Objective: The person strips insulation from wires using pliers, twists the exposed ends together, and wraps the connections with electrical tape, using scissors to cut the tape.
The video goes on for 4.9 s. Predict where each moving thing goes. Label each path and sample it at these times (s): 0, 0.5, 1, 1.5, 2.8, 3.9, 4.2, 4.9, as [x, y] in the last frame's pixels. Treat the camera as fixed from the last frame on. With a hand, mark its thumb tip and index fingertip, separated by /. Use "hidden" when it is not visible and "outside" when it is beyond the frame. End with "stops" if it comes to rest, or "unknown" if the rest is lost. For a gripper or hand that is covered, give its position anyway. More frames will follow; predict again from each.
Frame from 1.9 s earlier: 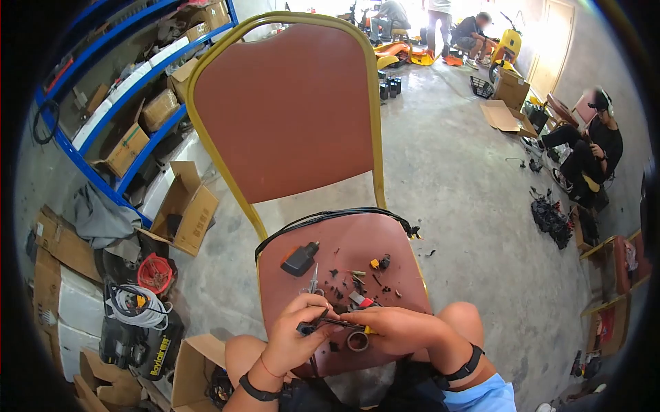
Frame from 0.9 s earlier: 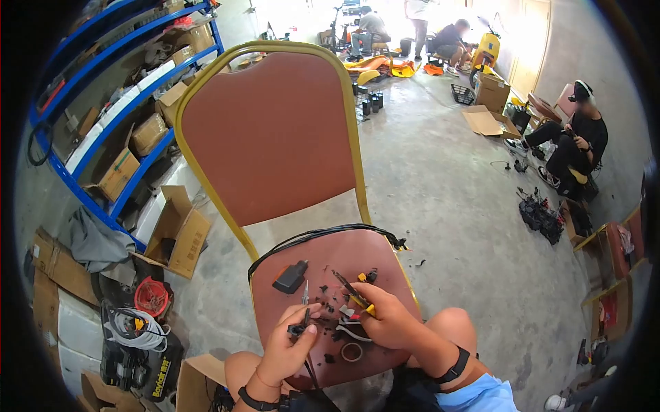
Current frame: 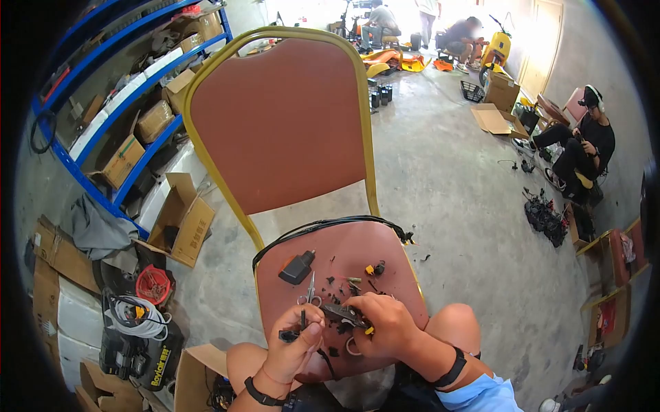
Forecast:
yellow-handled pliers: [353, 319] [370, 305] [346, 318] [347, 319] [351, 322] [353, 327] [352, 327] [354, 332]
black cable with connector: [293, 334] [321, 311] [303, 317] [304, 319] [306, 325] [303, 332] stops
left hand: [317, 327]/[317, 320] [362, 308]/[352, 284] [339, 317]/[335, 306] [342, 322]/[339, 311] [346, 324]/[345, 312] [347, 330]/[346, 318] [347, 326]/[344, 318] [347, 332]/[345, 319]
right hand: [359, 328]/[349, 305] [362, 322]/[358, 294] [343, 334]/[338, 312] [343, 332]/[344, 319] [349, 335]/[328, 314] [342, 336]/[347, 329] [344, 343]/[334, 338] [350, 344]/[325, 322]

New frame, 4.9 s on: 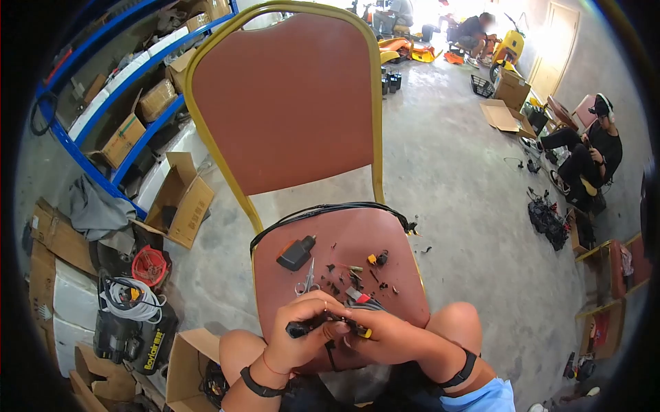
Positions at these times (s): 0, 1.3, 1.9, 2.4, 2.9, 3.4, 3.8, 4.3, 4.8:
black cable with connector: [300, 328] [305, 320] [286, 309] [301, 320] [312, 318] stops
left hand: [349, 326]/[346, 313] [337, 310]/[345, 304] [304, 303]/[317, 294] [333, 316]/[339, 306] [348, 320]/[350, 309] [350, 320]/[350, 310] [347, 316]/[349, 309] stops
right hand: [350, 339]/[325, 314] [361, 337]/[337, 316] [363, 338]/[340, 315] [368, 338]/[341, 315] [368, 333]/[347, 314] [363, 330]/[356, 315] [363, 332]/[353, 317] [364, 333]/[353, 315] [356, 332]/[354, 314]

